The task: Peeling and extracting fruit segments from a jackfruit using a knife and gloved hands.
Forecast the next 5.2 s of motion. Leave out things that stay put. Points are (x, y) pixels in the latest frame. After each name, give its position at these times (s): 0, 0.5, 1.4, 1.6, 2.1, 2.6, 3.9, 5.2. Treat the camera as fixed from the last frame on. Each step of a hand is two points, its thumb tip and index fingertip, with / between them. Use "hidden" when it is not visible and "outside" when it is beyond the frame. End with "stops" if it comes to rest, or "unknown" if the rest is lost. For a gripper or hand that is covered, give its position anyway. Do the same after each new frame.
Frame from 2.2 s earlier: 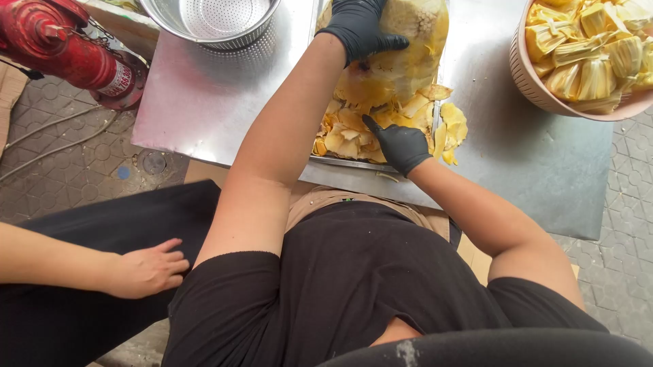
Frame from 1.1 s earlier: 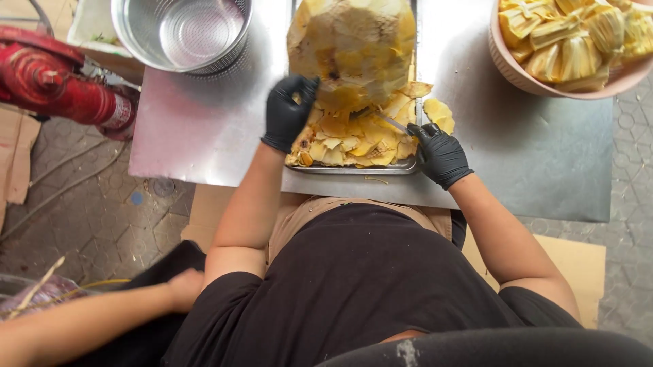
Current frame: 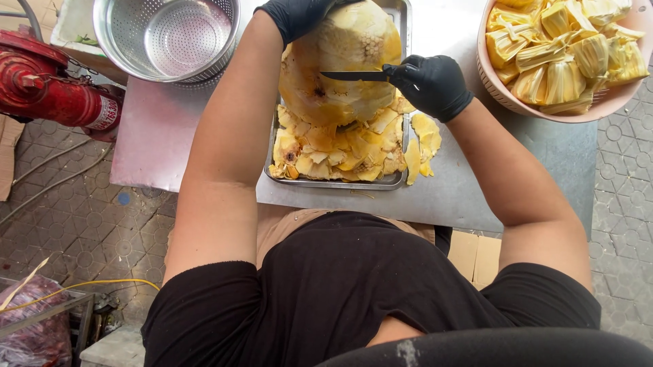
large peeled jackfruit: (341, 63) (343, 55) (344, 77) stops
knife with orange handle: (383, 75) (379, 79) (406, 159) (407, 162) (410, 184) stops
plastic drink cup with straw: hidden hidden outside outside outside (380, 280) (342, 164) (332, 173)
left hand: outside outside outside outside outside (340, 251)/(365, 214) (347, 193)/(330, 142) (325, 174)/(303, 143)
right hand: (390, 79)/(385, 69) (385, 83)/(376, 72) (419, 168)/(411, 153) (426, 160)/(426, 142) (452, 148)/(468, 114) (383, 299)/(373, 290) (334, 191)/(334, 134) (330, 168)/(322, 148)

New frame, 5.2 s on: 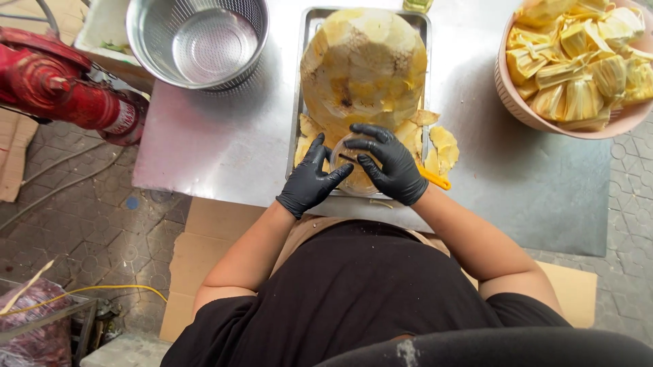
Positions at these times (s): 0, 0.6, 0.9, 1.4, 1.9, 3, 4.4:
plastic drink cup with straw: (356, 165) (380, 179) (406, 209) (411, 180) (412, 171) (410, 172) (409, 181)
left hand: (348, 167)/(326, 138) (360, 195)/(344, 191) (380, 232)/(347, 230) (381, 197)/(382, 178) (381, 188)/(347, 189) (383, 185)/(348, 187) (379, 193)/(350, 192)
right hand: (357, 158)/(349, 139) (385, 218)/(383, 202) (418, 270)/(413, 259) (418, 256)/(408, 239) (421, 256)/(409, 235) (424, 257)/(406, 240) (420, 261)/(405, 251)

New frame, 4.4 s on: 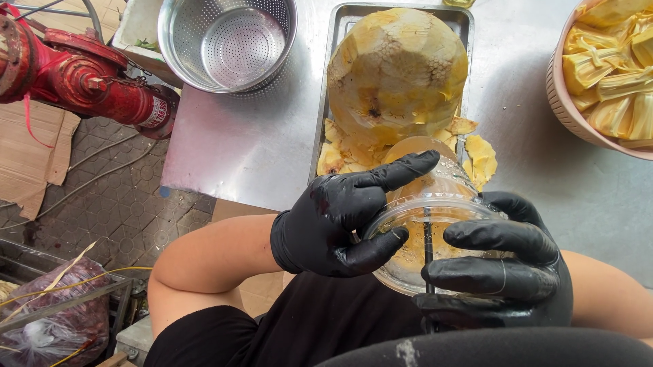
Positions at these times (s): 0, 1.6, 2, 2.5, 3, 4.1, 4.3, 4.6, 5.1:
large peeled jackfruit: (397, 76) (397, 76) (397, 76) (383, 69) (382, 78) (371, 55) (375, 54) (372, 63) (374, 56)
knife with orange handle: (452, 186) (452, 186) (452, 186) (427, 167) (429, 166) (413, 160) stops
plastic drink cup with straw: (434, 219) outside outside hidden hidden outside stops
left hand: (400, 231)/(368, 225) outside outside (349, 45)/(336, 6) (358, 120)/(333, 92) (325, 44)/(316, 35) (332, 45)/(309, 53) (367, 44)/outside (373, 51)/(369, 10)
right hand: (439, 308)/(424, 298) (576, 168)/(603, 125) (528, 172)/(541, 140) (436, 182)/(433, 162) (438, 180)/(432, 157) (425, 62)/(432, 39) (439, 31)/(427, 37) (411, 25)/(408, 34) (388, 38)/(405, 12)

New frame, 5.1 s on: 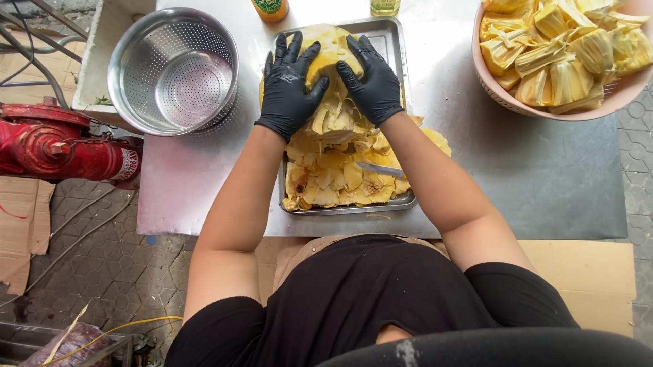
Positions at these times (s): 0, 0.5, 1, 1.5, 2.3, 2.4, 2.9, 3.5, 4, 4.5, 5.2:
large peeled jackfruit: (330, 82) (323, 78) (321, 78) (320, 82) (307, 86) (310, 86) (310, 84) (313, 80) (319, 80) (335, 82) (311, 90)
small yellow jackfruit segment: hidden hidden hidden hidden (344, 87) (346, 90) (345, 97) (346, 100) (358, 108) (568, 2) hidden
left hand: (327, 79)/(315, 43) (327, 84)/(315, 48) (325, 85)/(310, 49) (325, 87)/(310, 51) (320, 87)/(305, 53) (321, 87)/(306, 53) (320, 84)/(306, 51) (320, 85)/(306, 51) (315, 83)/(304, 52) (324, 77)/(315, 45) (323, 107)/(295, 68)
right hand: (337, 66)/(349, 39) (343, 67)/(348, 43) (342, 61)/(342, 43) (348, 70)/(343, 51) (328, 89)/(338, 75) (329, 90)/(339, 77) (327, 95)/(339, 86) (327, 97)/(342, 86) (344, 113)/(363, 107) (539, 3)/outside (323, 93)/(314, 63)

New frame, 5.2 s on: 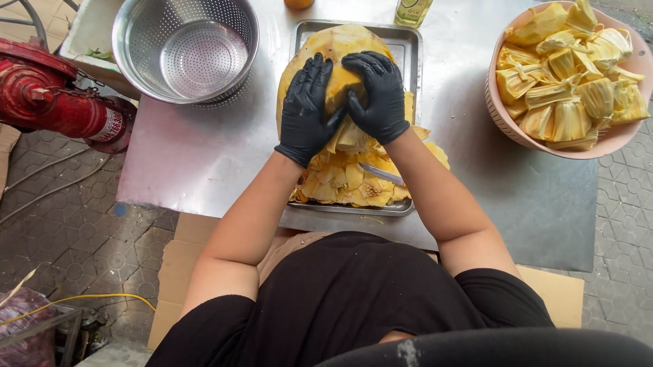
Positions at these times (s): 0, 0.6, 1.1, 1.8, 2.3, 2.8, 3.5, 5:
thick yellow jackfruit segment: hidden hidden hidden hidden (362, 91) (363, 108) (361, 103) (349, 119)
left hand: (344, 106)/(326, 62) (355, 122)/(340, 73) (354, 125)/(338, 79) (353, 114)/(347, 80) (350, 108)/(346, 74) (348, 105)/(350, 70) (346, 97)/(344, 61) (350, 86)/(345, 57)
right hand: (350, 92)/(348, 61) (339, 109)/(355, 76) (355, 103)/(357, 85) (348, 96)/(357, 82) (356, 105)/(359, 86) (343, 110)/(357, 93) (338, 101)/(358, 83) (341, 113)/(358, 100)

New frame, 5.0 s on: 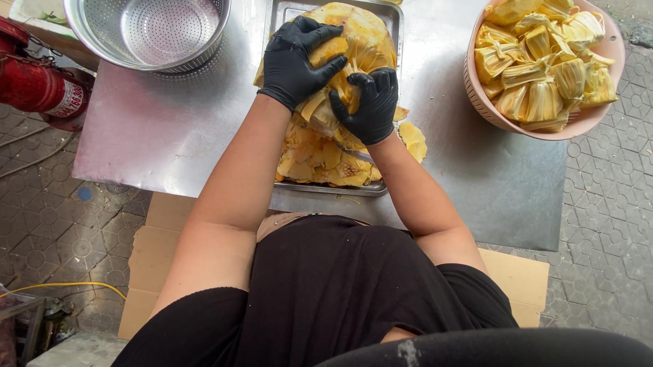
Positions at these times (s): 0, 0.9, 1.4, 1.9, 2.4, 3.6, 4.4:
large peeled jackfruit: (331, 69) (329, 69) (340, 59) (334, 63) (356, 69) (342, 72) (345, 69)
thick yellow jackfruit segment: (348, 92) (349, 91) (363, 70) (375, 101) (578, 43) (571, 25) (571, 25)
left hand: (344, 62)/(339, 30) (342, 57)/(333, 25) (345, 48)/(336, 19) (333, 45)/(326, 14) (351, 58)/(347, 24) (350, 104)/(314, 23) (345, 97)/(322, 29)
right hand: (333, 91)/(352, 77) (342, 96)/(354, 71) (336, 88)/(352, 47) (361, 98)/(377, 79) (553, 45)/(601, 21) (335, 99)/(320, 54) (326, 88)/(324, 52)

